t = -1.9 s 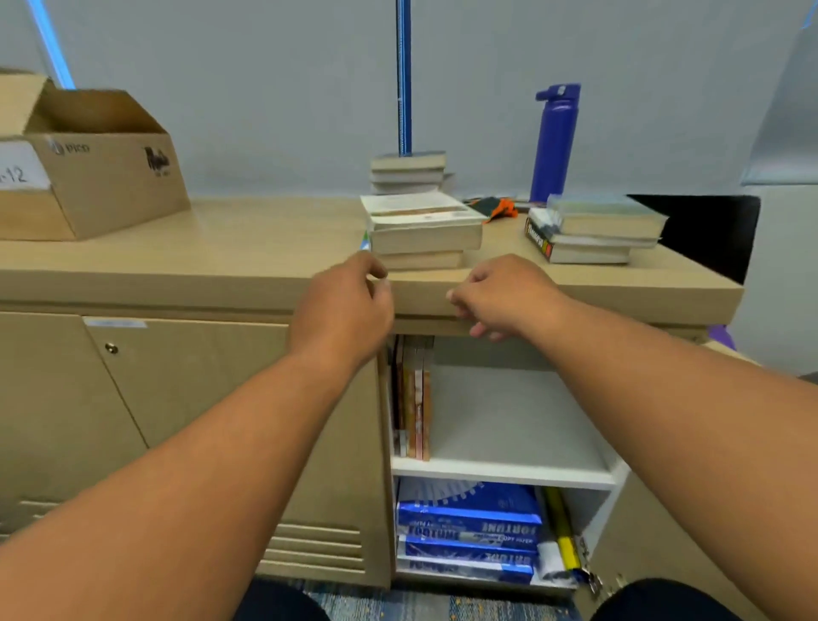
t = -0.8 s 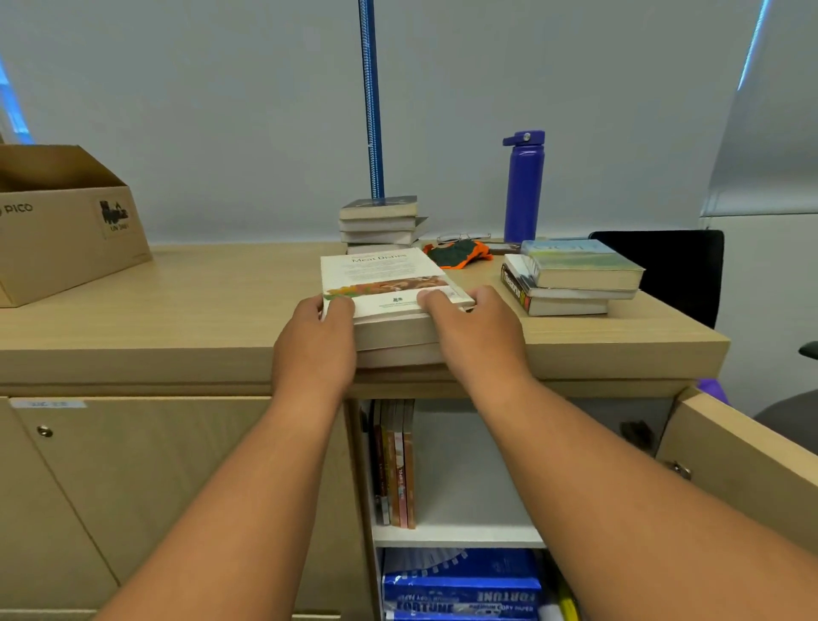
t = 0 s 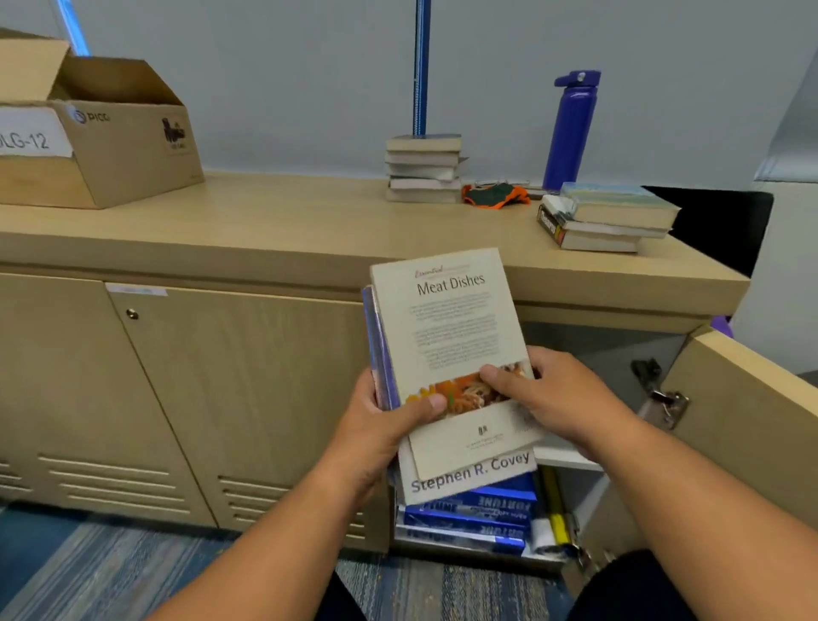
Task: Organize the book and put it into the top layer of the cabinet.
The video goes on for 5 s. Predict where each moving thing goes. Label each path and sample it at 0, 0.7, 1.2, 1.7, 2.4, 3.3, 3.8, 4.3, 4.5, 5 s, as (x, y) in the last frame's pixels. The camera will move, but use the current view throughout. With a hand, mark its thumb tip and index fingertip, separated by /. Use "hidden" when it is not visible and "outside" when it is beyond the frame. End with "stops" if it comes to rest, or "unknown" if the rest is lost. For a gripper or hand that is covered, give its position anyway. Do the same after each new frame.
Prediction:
white Meat Dishes cookbook: (454, 359) (509, 414) (510, 385) (544, 373) (508, 367) (467, 360) stops
blue 7 Habits book: (460, 476) (463, 414) (475, 393) (485, 389) (495, 371) (456, 367) stops
red book with light blue spine: (374, 352) (449, 394) (457, 372) (453, 367) (473, 375) (442, 356) (445, 362) (442, 357) (443, 336) (445, 346)
left hand: (443, 408)/(413, 367) (491, 448)/(463, 408) (490, 416)/(468, 385) (486, 401)/(462, 378) (489, 419)/(466, 406) (441, 373)/(426, 350) (437, 372)/(433, 352) (447, 365)/(429, 344) (467, 363)/(452, 365) (457, 363)/(447, 330)
right hand: (482, 368)/(480, 360) (513, 412)/(508, 400) (519, 377)/(516, 368) (570, 343)/(579, 350) (514, 357)/(494, 364) (452, 335)/(470, 331) (459, 334)/(461, 345) (466, 339)/(461, 357) stops

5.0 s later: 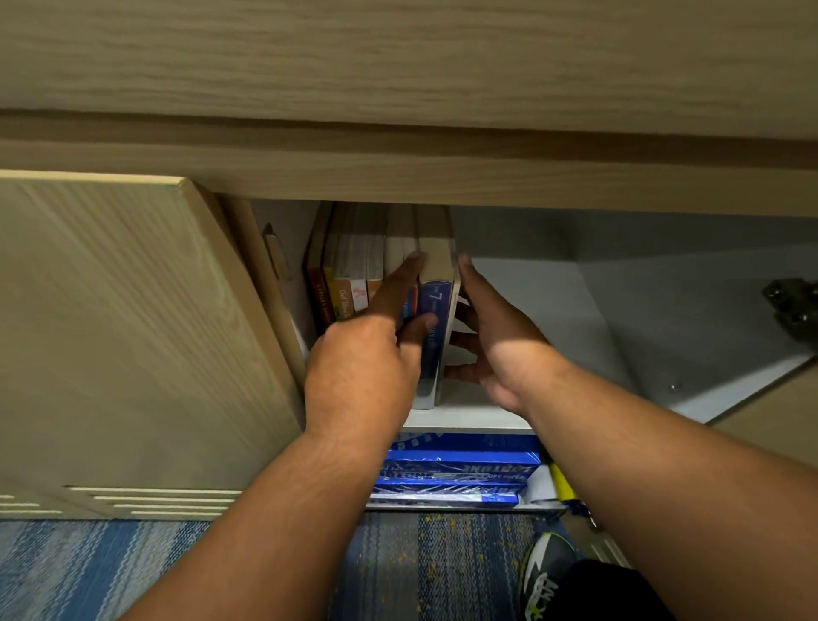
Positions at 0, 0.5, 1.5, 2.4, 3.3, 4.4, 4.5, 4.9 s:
white Meat Dishes cookbook: (454, 305) (458, 311) (490, 269) (457, 320) (466, 320) stops
blue 7 Habits book: (436, 314) (437, 310) (417, 329) stops
red book with light blue spine: (406, 275) (404, 272) (434, 405) (436, 337) stops
left hand: (432, 309)/(409, 241) (427, 341)/(398, 318) (434, 448)/(413, 430) (446, 340)/(405, 277) (425, 340)/(399, 299) unknown
right hand: (454, 248)/(429, 283) (436, 234)/(439, 247) (522, 254)/(525, 286) (450, 257)/(456, 280) (485, 251)/(481, 289) unknown

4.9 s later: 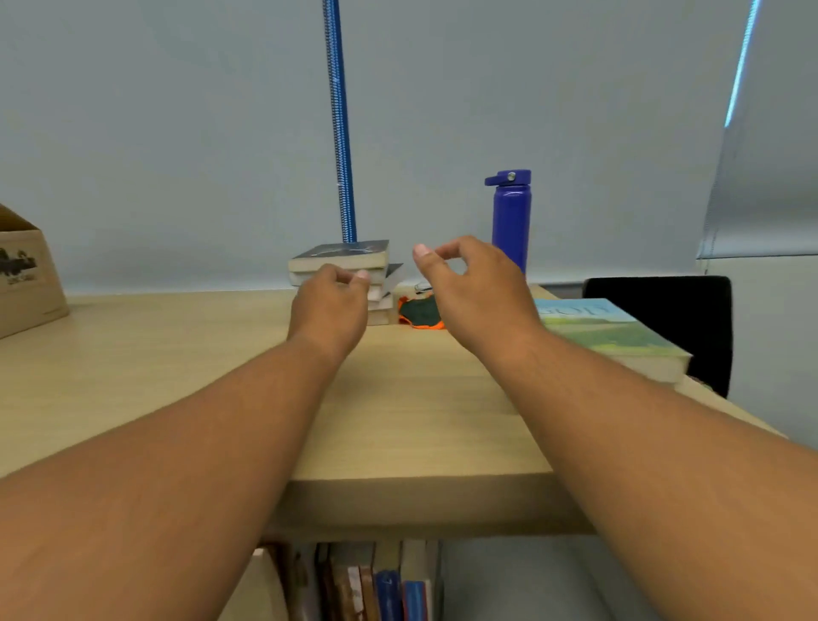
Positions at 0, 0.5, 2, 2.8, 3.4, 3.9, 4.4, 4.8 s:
stack of black Disney books: (345, 271) (358, 286) (367, 383) outside outside (503, 581) (496, 611) outside
left hand: (361, 265)/(359, 279) (301, 238)/(289, 257) (224, 362)/(265, 381) unknown
right hand: (422, 240)/(431, 251) (375, 236)/(399, 268) (400, 366)/(410, 405) outside outside (566, 540)/(550, 539) (503, 569)/(525, 568) (528, 568)/(540, 587)

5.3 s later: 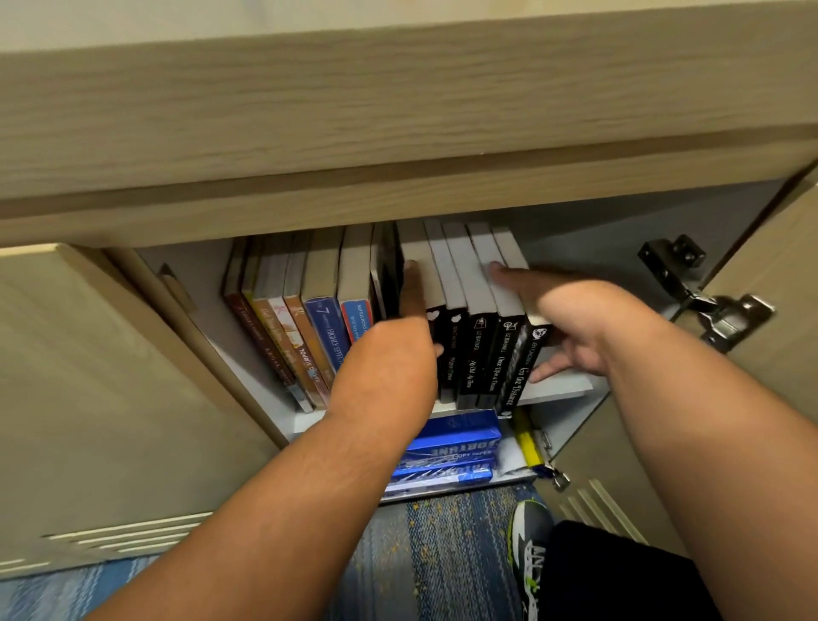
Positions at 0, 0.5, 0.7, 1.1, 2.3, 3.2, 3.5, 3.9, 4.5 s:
white Meat Dishes cookbook: (383, 269) (383, 269) (383, 269) (404, 326) (393, 369) (375, 361) stops
stack of black Disney books: (476, 320) (466, 326) (465, 324) (472, 330) (455, 332) (431, 328) (438, 327) (437, 324) (437, 316)
left hand: (438, 339)/(414, 284) (430, 334)/(411, 338) (385, 288)/(365, 279) (391, 304)/(402, 236) (394, 313)/(397, 272) (411, 316)/(394, 252) (437, 320)/(406, 250) (432, 308)/(404, 248) (383, 419)/(424, 372)
right hand: (482, 263)/(508, 280) (418, 260)/(487, 221) (423, 260)/(489, 222) (420, 258)/(486, 226) (404, 258)/(470, 221) (452, 306)/(475, 243) (448, 339)/(443, 247) (470, 334)/(445, 237) (514, 326)/(492, 252)

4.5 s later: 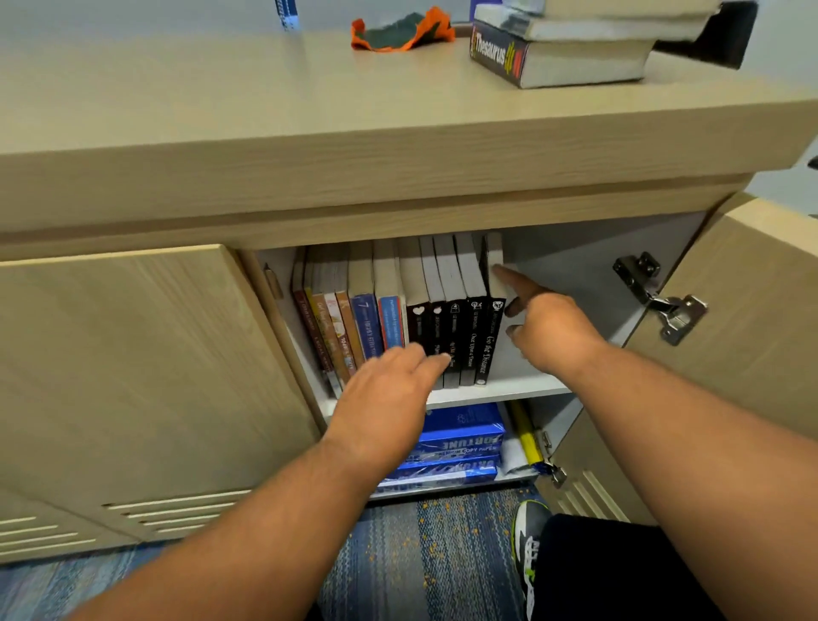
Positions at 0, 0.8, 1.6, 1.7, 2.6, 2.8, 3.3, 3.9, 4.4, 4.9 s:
stack of black Disney books: (454, 314) (447, 321) (444, 320) (444, 320) (435, 323) (444, 322) (463, 332) stops
Walking with God book and thin white book: (601, 18) (601, 18) (601, 18) (601, 18) (601, 18) (601, 18) (601, 18) (601, 18) (601, 18) outside
Oxford Colour Thesaurus: (560, 59) (560, 59) (560, 59) (560, 59) (560, 59) (560, 59) (560, 59) (560, 59) (560, 59) (560, 79)
left hand: (410, 393)/(444, 356) (412, 324)/(416, 293) (399, 309)/(385, 262) (400, 311)/(393, 262) (394, 314)/(392, 271) (407, 307)/(398, 267) (408, 319)/(403, 291) (491, 390)/(508, 347) outside outside
right hand: (515, 324)/(498, 266) (437, 311)/(435, 264) (456, 335)/(467, 252) (456, 334)/(465, 252) (446, 271)/(467, 281) (463, 272)/(466, 285) (505, 253)/(501, 289) (542, 254)/(528, 231) outside outside

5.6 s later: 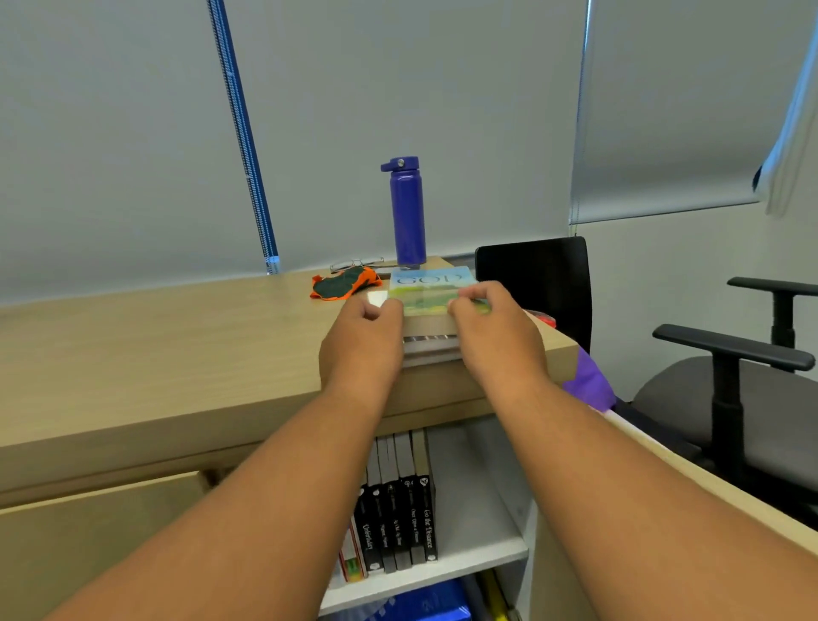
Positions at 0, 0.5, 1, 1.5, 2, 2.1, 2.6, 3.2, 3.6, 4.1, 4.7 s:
Walking with God book and thin white book: (431, 301) (452, 415) (358, 276) (355, 294) (355, 285) (355, 286) (347, 231) (356, 225) (371, 288) (380, 287) (378, 286)
Oxford Colour Thesaurus: (431, 352) (387, 377) (323, 414) (324, 302) (324, 309) (321, 308) (307, 357) (397, 325) (407, 311) (419, 302) (412, 295)
left hand: (388, 299)/(390, 321) (416, 464)/(406, 393) (247, 232)/(273, 237) (324, 261)/(291, 207) (334, 269)/(303, 220) (339, 282)/(290, 221) (296, 338)/(222, 247) (390, 272)/(330, 206) (355, 255)/(357, 241) (351, 255)/(366, 266) (351, 254)/(369, 243)
right hand: (460, 293)/(458, 289) (459, 421)/(465, 401) (375, 267)/(376, 264) (374, 269)/(372, 226) (347, 198)/(324, 198) (348, 198)/(325, 200) (336, 145)/(320, 200) (432, 209)/(390, 255) (415, 224)/(423, 239) (394, 271)/(392, 246) (394, 267)/(398, 241)

